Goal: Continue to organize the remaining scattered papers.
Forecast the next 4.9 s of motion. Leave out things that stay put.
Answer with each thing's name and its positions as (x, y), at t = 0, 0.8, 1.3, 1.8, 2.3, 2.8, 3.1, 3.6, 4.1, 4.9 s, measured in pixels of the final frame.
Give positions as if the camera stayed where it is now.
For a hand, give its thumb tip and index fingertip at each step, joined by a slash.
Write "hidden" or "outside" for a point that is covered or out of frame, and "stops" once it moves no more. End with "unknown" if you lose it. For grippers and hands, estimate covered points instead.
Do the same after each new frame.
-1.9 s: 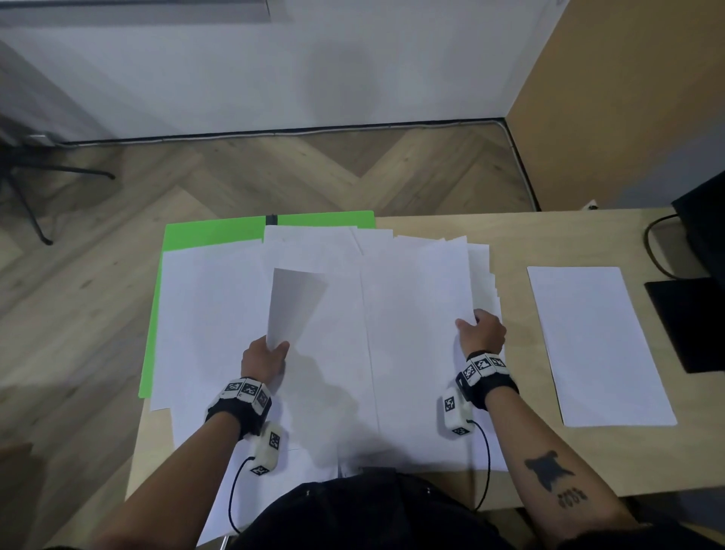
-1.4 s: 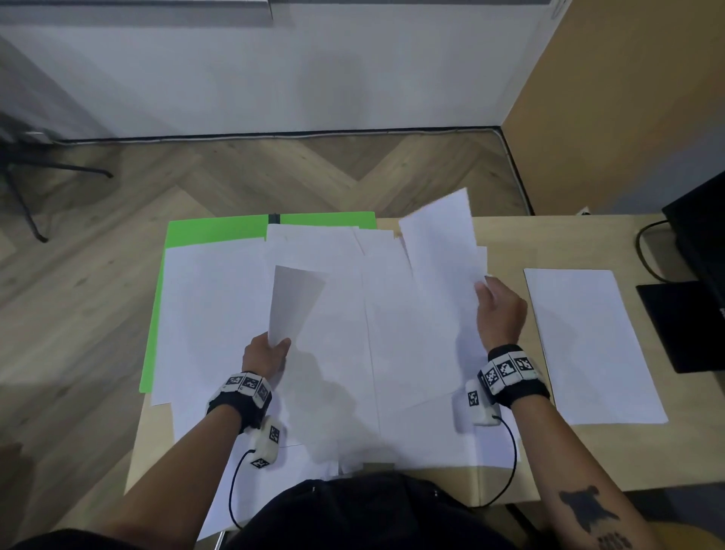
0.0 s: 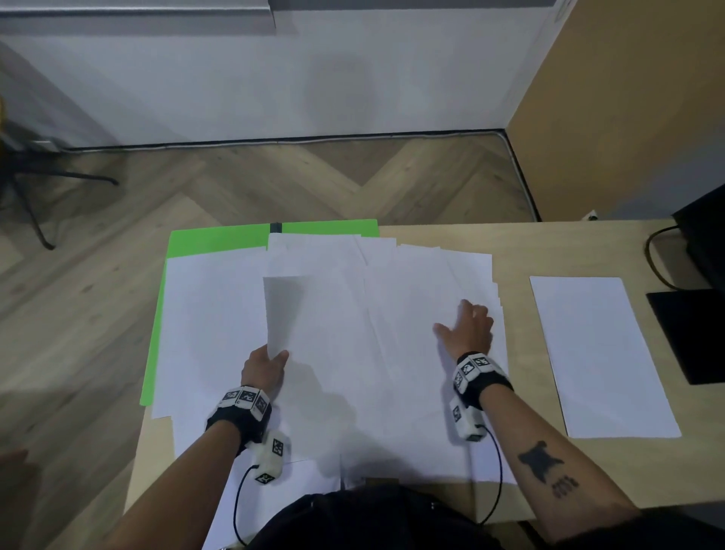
stack of white paper: (328, 369) (329, 372) (299, 368) (325, 367) (325, 370) (324, 371) (323, 372) (320, 371) (290, 371) (321, 367)
white paper sheet: (425, 340) (449, 279) (377, 309) (329, 362) hidden hidden hidden hidden hidden hidden
white paper sheet: hidden hidden hidden hidden (449, 369) (449, 369) (448, 368) (399, 325) (347, 324) (323, 364)
right hand: (438, 326)/(461, 309) (466, 299)/(483, 283) (413, 317)/(423, 303) (379, 351)/(382, 343) (421, 347)/(448, 317) (450, 352)/(509, 330) (477, 350)/(504, 337) (394, 301)/(394, 286) (397, 281)/(400, 273) (359, 326)/(362, 317)

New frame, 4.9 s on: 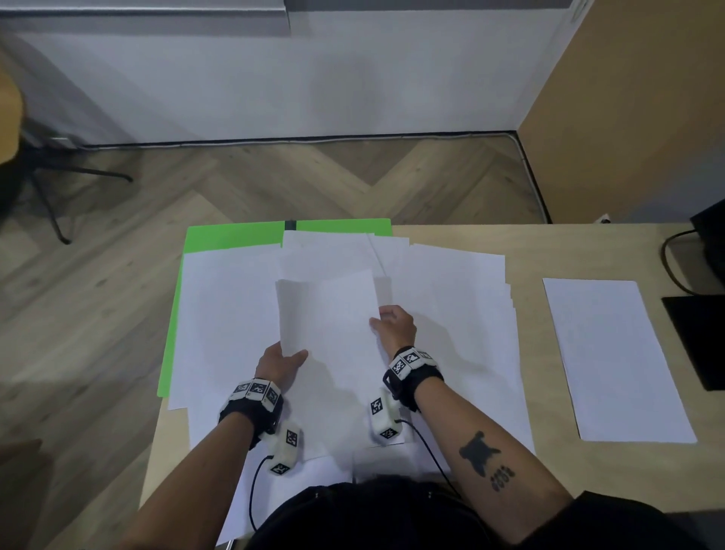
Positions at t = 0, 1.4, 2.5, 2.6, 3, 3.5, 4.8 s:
stack of white paper: (334, 363) (337, 367) (297, 369) (303, 370) (336, 366) stops
white paper sheet: hidden (428, 358) (355, 318) (357, 341) (344, 358) hidden hidden
white paper sheet: hidden hidden hidden hidden hidden (453, 355) (424, 328)
right hand: (373, 323)/(376, 315) (462, 327)/(467, 325) (422, 271)/(429, 290) (414, 287)/(422, 301) (398, 322)/(393, 317) (399, 328)/(409, 319) (466, 299)/(467, 297)

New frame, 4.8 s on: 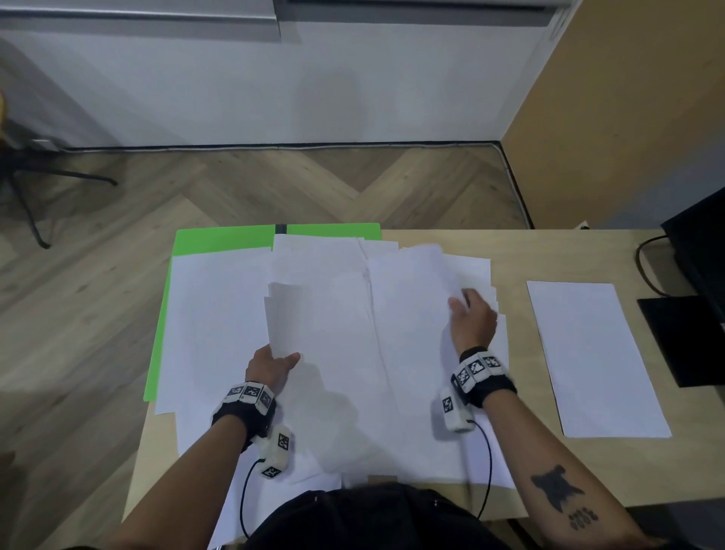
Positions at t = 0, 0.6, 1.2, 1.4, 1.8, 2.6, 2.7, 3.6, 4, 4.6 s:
stack of white paper: (326, 372) (312, 375) (326, 367) (324, 367) (330, 365) (393, 218) (387, 248) (351, 310) stops
white paper sheet: (413, 329) (400, 270) (334, 359) (326, 362) hidden hidden hidden hidden hidden hidden
left hand: (298, 354)/(290, 352) (298, 355)/(288, 353) (287, 341)/(284, 356) (295, 346)/(290, 355) (299, 349)/(298, 346) (340, 264)/(343, 257) (339, 283)/(338, 263) (317, 297)/(314, 277) (320, 310)/(315, 283) (329, 326)/(322, 302)
right hand: (454, 300)/(454, 299) (451, 247)/(447, 251) (390, 326)/(386, 318) (371, 335)/(369, 324) (370, 341)/(376, 328) (423, 241)/(440, 232) (421, 266)/(436, 244) (389, 294)/(389, 281) (381, 299)/(387, 276) (377, 318)/(386, 298)

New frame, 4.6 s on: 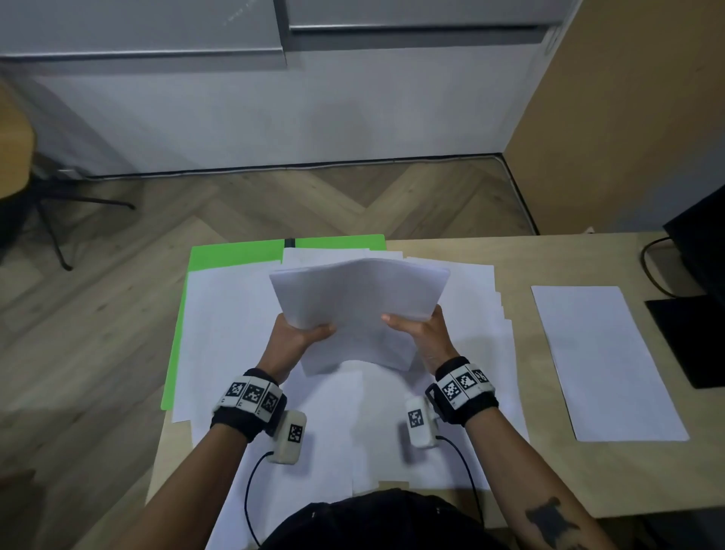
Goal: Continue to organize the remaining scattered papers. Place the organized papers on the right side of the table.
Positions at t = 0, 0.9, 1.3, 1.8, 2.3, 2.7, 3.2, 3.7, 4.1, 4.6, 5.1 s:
stack of white paper: (358, 310) (365, 317) (385, 306) (500, 326) (585, 347) (604, 358) stops
left hand: (336, 331)/(329, 308) (321, 355)/(323, 349) (331, 346)/(331, 344) (448, 357)/(441, 355) (534, 375)/(534, 371) (556, 387)/(558, 379) (564, 385)/(563, 378) (527, 354)/(505, 324) (408, 364)/(365, 337) (380, 381)/(343, 355) (365, 353)/(356, 372)
right hand: (381, 321)/(390, 303) (408, 348)/(407, 343) (437, 340)/(437, 331) (547, 343)/(553, 330) (630, 363)/(634, 353) (643, 375)/(647, 366) (643, 371)/(639, 366) (597, 334)/(623, 310) (476, 336)/(489, 308) (408, 371)/(422, 335) (420, 357)/(425, 337)

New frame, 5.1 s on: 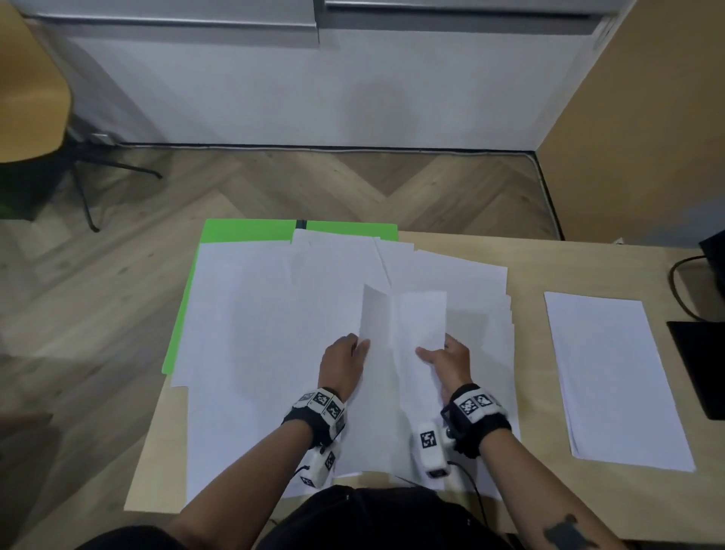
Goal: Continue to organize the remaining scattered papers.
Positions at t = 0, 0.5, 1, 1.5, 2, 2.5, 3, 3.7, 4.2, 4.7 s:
thin bundle of white paper: (399, 374) (379, 372) (378, 384) (387, 385) (372, 401) (393, 379) (369, 364) (396, 265) (377, 283) (353, 357)
white paper sheet: hidden (280, 367) (293, 371) (300, 289) (350, 265) (354, 372) hidden hidden hidden hidden
left hand: (364, 341)/(352, 359) (290, 353)/(230, 341) (284, 355)/(250, 354) (266, 275)/(267, 271) (301, 245)/(304, 237) (318, 333)/(315, 333) (353, 333)/(335, 327) (353, 273)/(354, 244) (343, 290)/(340, 290) (324, 340)/(318, 341)
right hand: (418, 351)/(426, 332) (405, 346)/(415, 354) (407, 369)/(420, 374) (409, 365)/(409, 356) (404, 366)/(408, 363) (405, 340)/(406, 342) (380, 344)/(383, 329) (431, 265)/(437, 253) (438, 291)/(430, 291) (469, 374)/(514, 364)

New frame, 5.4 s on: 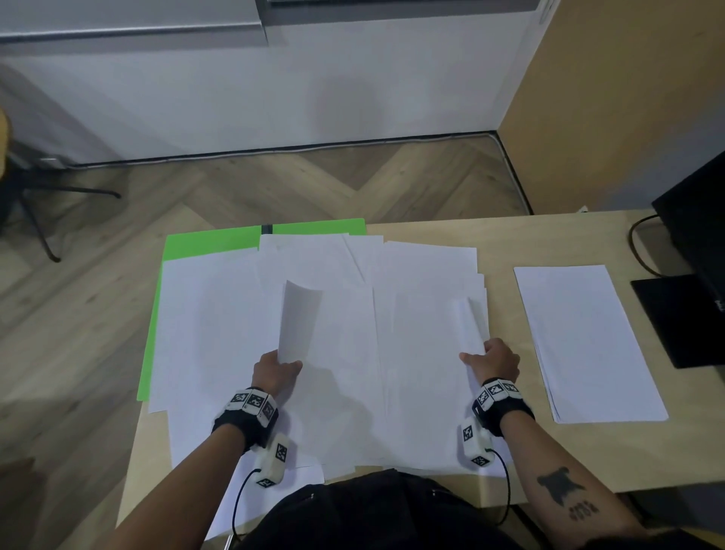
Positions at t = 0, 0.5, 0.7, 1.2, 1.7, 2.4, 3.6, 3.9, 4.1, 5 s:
thin bundle of white paper: (331, 369) (330, 364) (328, 366) (298, 370) (333, 361) (328, 371) (329, 377) (330, 374) (328, 379) (329, 366)
white paper sheet: (436, 374) (446, 322) (403, 305) (357, 350) (336, 359) hidden hidden hidden hidden hidden
white paper sheet: hidden hidden hidden hidden hidden (433, 370) (438, 370) (415, 320) (359, 311) (335, 361)
left hand: (297, 366)/(296, 364) (295, 357)/(297, 353) (295, 359)/(298, 352) (296, 357)/(296, 352) (301, 345)/(302, 348) (291, 355)/(291, 353) (291, 362)/(290, 359) (290, 362)/(290, 359) (290, 362)/(290, 360) (285, 338)/(290, 354)
right hand: (459, 356)/(479, 354) (465, 305)/(465, 301) (427, 293)/(426, 298) (389, 306)/(388, 298) (381, 331)/(373, 316) (448, 342)/(483, 337) (502, 333)/(503, 334) (440, 295)/(441, 287) (390, 293)/(395, 291) (389, 322)/(381, 311)

